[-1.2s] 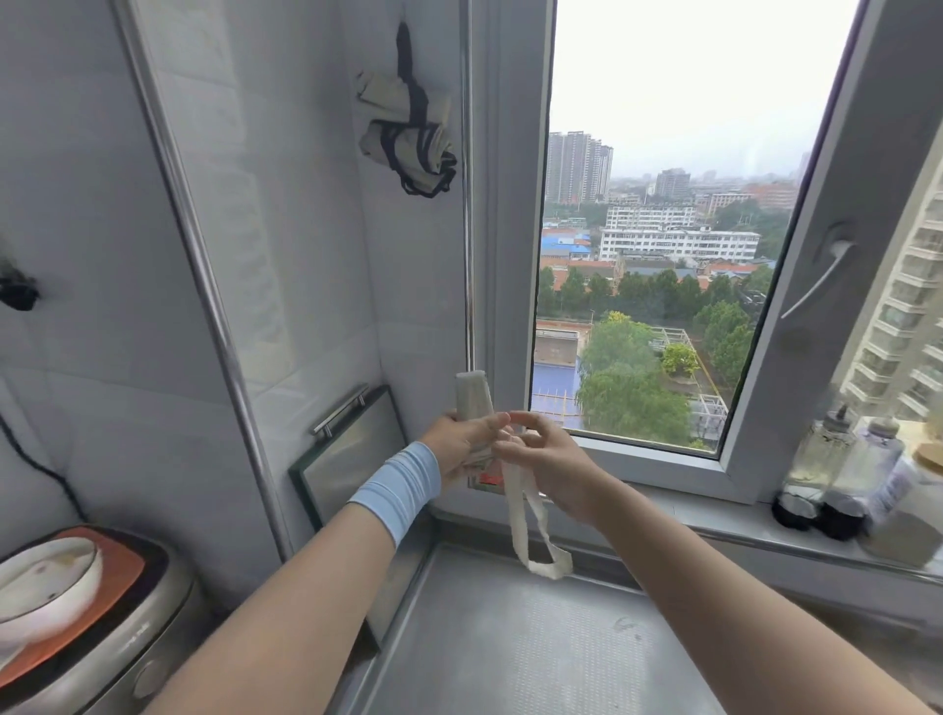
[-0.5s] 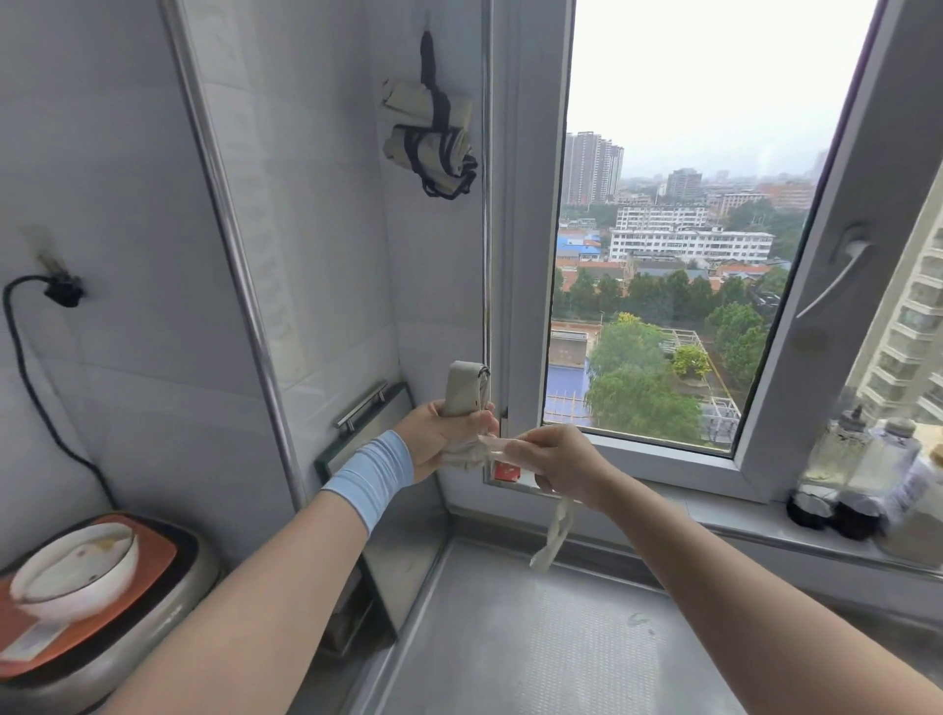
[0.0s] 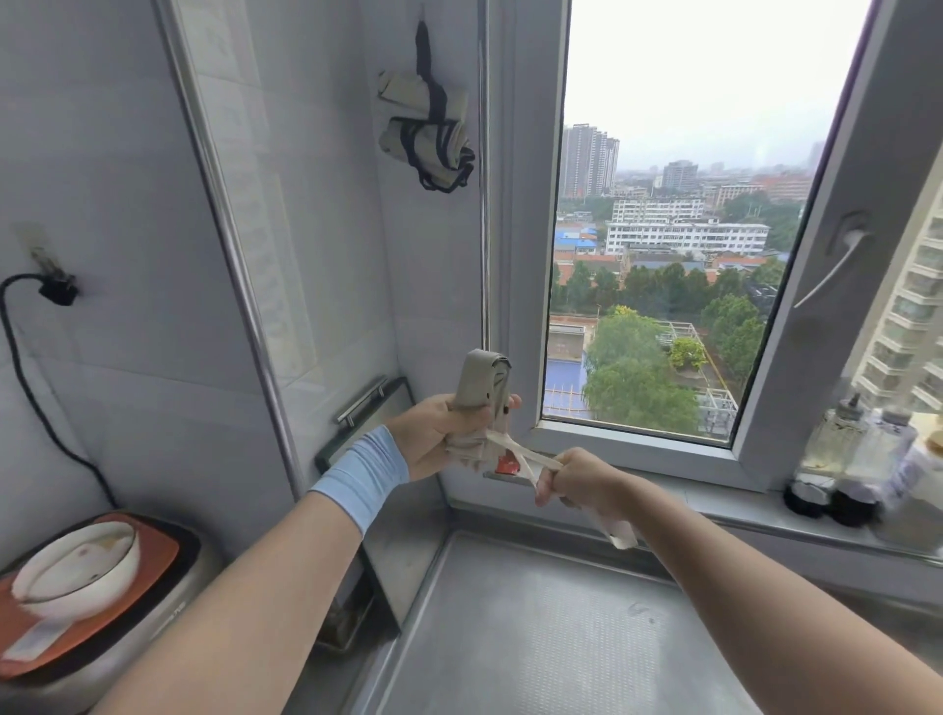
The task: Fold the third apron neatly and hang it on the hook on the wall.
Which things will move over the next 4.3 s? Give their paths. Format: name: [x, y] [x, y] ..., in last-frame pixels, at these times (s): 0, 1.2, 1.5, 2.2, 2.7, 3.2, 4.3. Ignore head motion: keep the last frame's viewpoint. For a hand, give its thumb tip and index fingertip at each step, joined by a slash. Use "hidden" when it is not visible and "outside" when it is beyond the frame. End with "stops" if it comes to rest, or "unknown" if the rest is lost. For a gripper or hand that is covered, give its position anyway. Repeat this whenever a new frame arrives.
folded beige apron with cream straps: [479, 410] [542, 521] [542, 540] [544, 643] [546, 690] [548, 695] [539, 694]
left hand: [497, 418]/[513, 413] [522, 547]/[529, 532] [534, 566]/[545, 545] [533, 657]/[547, 651] [540, 712]/[554, 703] [546, 684]/[546, 686] [534, 701]/[526, 666]
right hand: [570, 488]/[545, 506] [546, 498]/[546, 503] [542, 506]/[552, 513] [552, 636]/[558, 643] [569, 695]/[564, 699] [562, 696]/[550, 690] [542, 662]/[541, 672]

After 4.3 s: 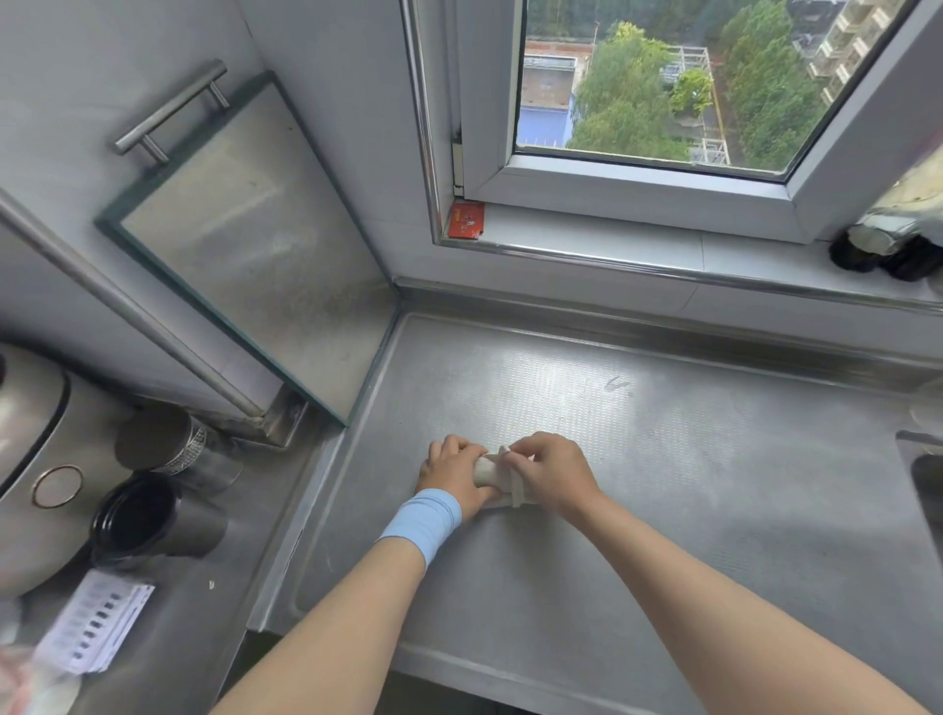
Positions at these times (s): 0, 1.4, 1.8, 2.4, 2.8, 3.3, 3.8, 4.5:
folded beige apron with cream straps: [501, 479] [454, 74] outside hidden hidden hidden hidden hidden
left hand: [495, 485]/[488, 452] outside outside unknown
right hand: [505, 453]/[504, 460] outside outside unknown

